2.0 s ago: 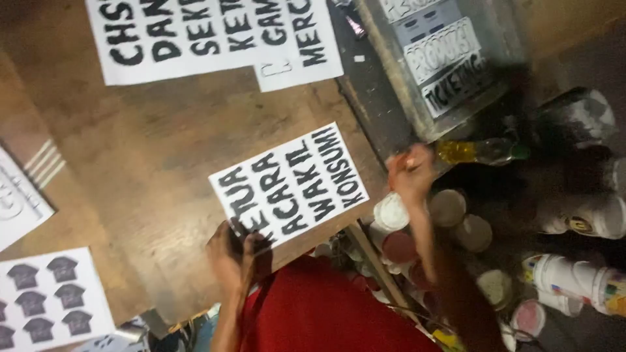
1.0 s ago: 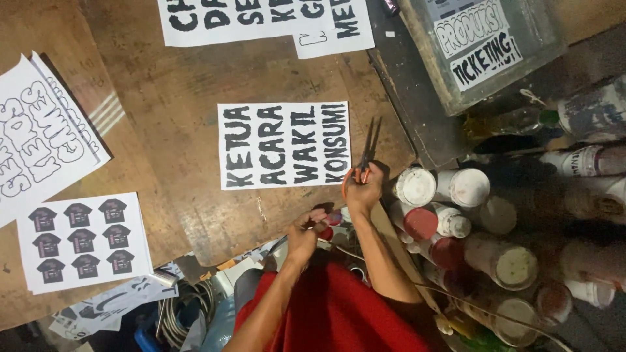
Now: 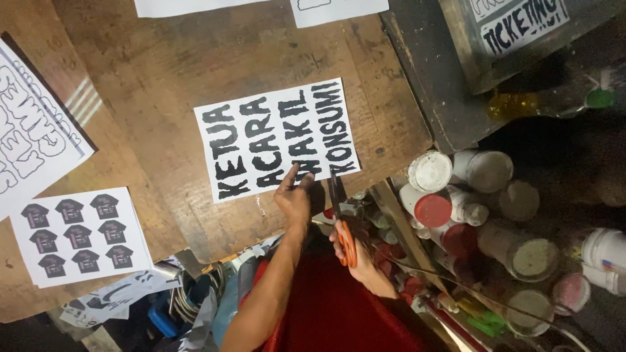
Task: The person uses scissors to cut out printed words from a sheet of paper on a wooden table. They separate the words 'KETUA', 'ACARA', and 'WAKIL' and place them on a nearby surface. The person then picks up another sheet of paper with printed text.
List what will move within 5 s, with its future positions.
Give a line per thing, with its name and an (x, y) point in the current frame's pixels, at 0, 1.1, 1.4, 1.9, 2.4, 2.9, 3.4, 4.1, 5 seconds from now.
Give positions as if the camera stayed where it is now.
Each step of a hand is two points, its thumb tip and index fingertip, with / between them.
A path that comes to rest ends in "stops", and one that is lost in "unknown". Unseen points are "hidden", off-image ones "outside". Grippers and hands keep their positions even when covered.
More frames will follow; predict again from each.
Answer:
orange-handled scissors: (338, 217) (338, 208) (338, 206) (342, 196) (344, 190) (344, 184) (345, 173) (341, 158) (400, 150)
paper sheet with bold words ACARA WAKIL: (277, 140) (277, 143) (278, 144) (283, 146) (285, 150) (286, 153) (287, 155) (287, 156) (250, 159)
left hand: (311, 176)/(296, 164) (314, 179)/(298, 167) (313, 180)/(296, 168) (317, 184)/(300, 170) (318, 187)/(300, 171) (321, 190)/(303, 175) (325, 192)/(305, 176) (324, 193)/(304, 175) (299, 195)/(283, 179)
right hand: (338, 224)/(333, 229) (336, 213)/(336, 211) (336, 210)/(338, 211) (338, 201)/(337, 208) (340, 189)/(336, 207) (339, 187)/(342, 194) (339, 177)/(345, 183) (335, 159)/(342, 166) (382, 156)/(403, 147)

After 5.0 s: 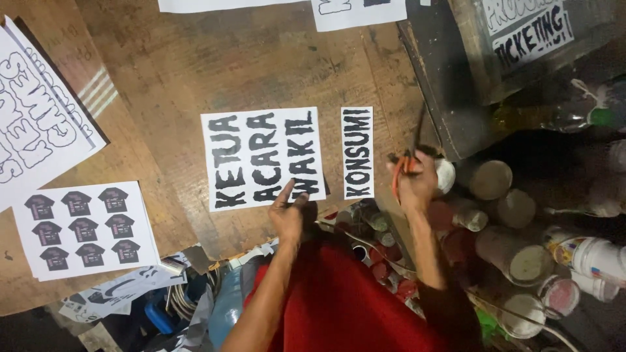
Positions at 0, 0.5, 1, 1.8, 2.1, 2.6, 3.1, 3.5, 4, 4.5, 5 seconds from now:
orange-handled scissors: (409, 156) (388, 188) (375, 203) (479, 113) (552, 46) (554, 25) (533, 26) (468, 81) (330, 178) (323, 180) (317, 180)
paper sheet with bold words ACARA WAKIL: (263, 158) (257, 158) (257, 158) (257, 158) (257, 158) (257, 158) (257, 158) (257, 158) (255, 160) (254, 159) (250, 161)
KONSUMI paper strip: (358, 153) (358, 153) (356, 172) (452, 94) (537, 35) (524, 48) (509, 56) (526, 47) stops
left hand: (307, 196)/(292, 180) (313, 218)/(308, 207) (340, 218)/(344, 215) (400, 145)/(392, 121) (365, 132)/(356, 116) (343, 122)/(340, 112) (335, 125)/(327, 116) (198, 176)/(159, 175) (225, 188)/(209, 177) (200, 207)/(191, 198) (225, 196)/(203, 184)
right hand: (391, 161)/(411, 153) (369, 195)/(394, 190) (359, 206)/(379, 202) (479, 105)/(488, 106) (573, 46)/(570, 50) (593, 23)/(580, 16) (528, 26)/(529, 23) (442, 95)/(471, 81) (312, 196)/(332, 182) (306, 186)/(326, 180) (295, 193)/(317, 179)

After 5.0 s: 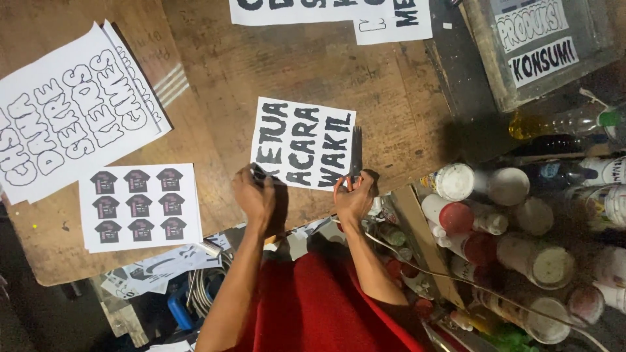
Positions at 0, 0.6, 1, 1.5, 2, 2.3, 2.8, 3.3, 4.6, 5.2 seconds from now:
orange-handled scissors: (353, 173) (381, 195) (373, 193) (364, 173) (365, 203) (355, 231) (382, 192) (408, 169) (371, 209) (355, 236)
paper sheet with bold words ACARA WAKIL: (303, 144) (301, 144) (301, 141) (304, 146) (301, 139) (303, 140) (317, 149) (324, 183) (316, 170) (309, 146)
left hand: (271, 181)/(253, 168) (282, 177)/(249, 158) (274, 165)/(244, 147) (281, 200)/(267, 187) (331, 179)/(317, 165) (329, 181)/(315, 167) (332, 183)/(316, 173) (293, 197)/(301, 182) (342, 236)/(342, 220) (331, 184)/(317, 168)
right hand: (332, 185)/(353, 172) (362, 200)/(381, 194) (353, 199)/(376, 194) (340, 177)/(364, 173) (358, 209)/(364, 202) (351, 237)/(352, 239) (359, 192)/(386, 191) (383, 172)/(413, 165) (358, 201)/(382, 206) (355, 240)/(351, 242)

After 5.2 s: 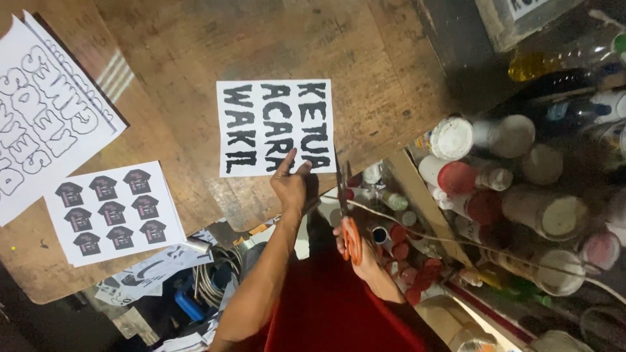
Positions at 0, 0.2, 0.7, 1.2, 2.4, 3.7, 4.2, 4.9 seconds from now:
orange-handled scissors: (345, 215) (338, 203) (338, 200) (337, 202) (343, 192) (351, 170) (352, 159) (353, 144)
paper sheet with bold words ACARA WAKIL: (276, 127) (274, 129) (274, 131) (273, 131) (280, 144) (291, 153) (294, 153) (280, 135)
left hand: (311, 164)/(295, 149) (312, 164)/(295, 149) (311, 166)/(294, 151) (311, 166)/(294, 152) (318, 176)/(299, 162) (323, 185)/(302, 170) (326, 186)/(305, 170) (309, 164)/(294, 153)
right hand: (346, 220)/(342, 222) (337, 207)/(336, 211) (336, 204)/(339, 208) (333, 206)/(337, 208) (337, 194)/(340, 195) (354, 179)/(349, 177) (353, 161)/(351, 162) (335, 152)/(354, 145)

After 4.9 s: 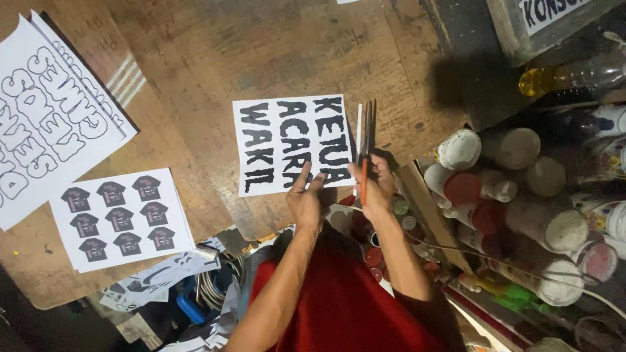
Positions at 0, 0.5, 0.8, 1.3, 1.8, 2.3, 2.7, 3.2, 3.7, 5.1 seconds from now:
orange-handled scissors: (366, 156) (370, 164) (336, 236) (335, 224) (397, 184) (365, 170) (370, 200) (369, 193) (341, 236) (305, 224)
paper sheet with bold words ACARA WAKIL: (293, 146) (291, 136) (288, 138) (290, 137) (301, 167) (276, 172) (292, 186) (296, 172) (287, 148) (291, 149)
left hand: (322, 176)/(307, 163) (306, 174)/(288, 160) (306, 175)/(287, 162) (307, 177)/(286, 162) (262, 190)/(261, 155) (244, 169)/(264, 145) (285, 164)/(292, 160) (268, 236)/(258, 228) (275, 198)/(260, 179) (280, 200)/(263, 181)
right hand: (348, 164)/(366, 156) (357, 168)/(370, 158) (336, 246)/(336, 251) (333, 227)/(333, 228) (384, 188)/(398, 176) (341, 180)/(370, 169) (347, 200)/(375, 199) (347, 192)/(375, 192) (338, 231)/(339, 219) (301, 230)/(304, 230)

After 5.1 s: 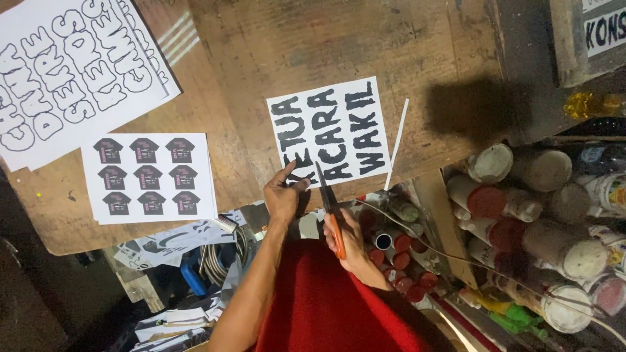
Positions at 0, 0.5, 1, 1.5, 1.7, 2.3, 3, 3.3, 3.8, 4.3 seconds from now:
orange-handled scissors: (330, 211) (330, 202) (330, 194) (330, 193) (331, 191) (330, 188) (332, 173) (331, 169) (330, 157) (348, 135)
paper sheet with bold words ACARA WAKIL: (329, 134) (333, 137) (333, 140) (332, 141) (334, 145) (334, 146) (333, 148) (334, 150) (336, 150) (364, 144)
left hand: (309, 183)/(295, 162) (313, 186)/(295, 163) (312, 185)/(295, 163) (301, 170)/(288, 151) (302, 173)/(289, 152) (310, 178)/(295, 157) (311, 177)/(295, 154) (314, 179)/(300, 155) (317, 178)/(301, 154) (304, 188)/(294, 145)
right hand: (326, 216)/(328, 217) (327, 208)/(328, 208) (326, 200)/(328, 203) (327, 200)/(328, 203) (327, 196)/(328, 201) (325, 196)/(329, 197) (333, 181)/(328, 181) (332, 180)/(329, 175) (332, 168)/(330, 168) (336, 143)/(343, 141)

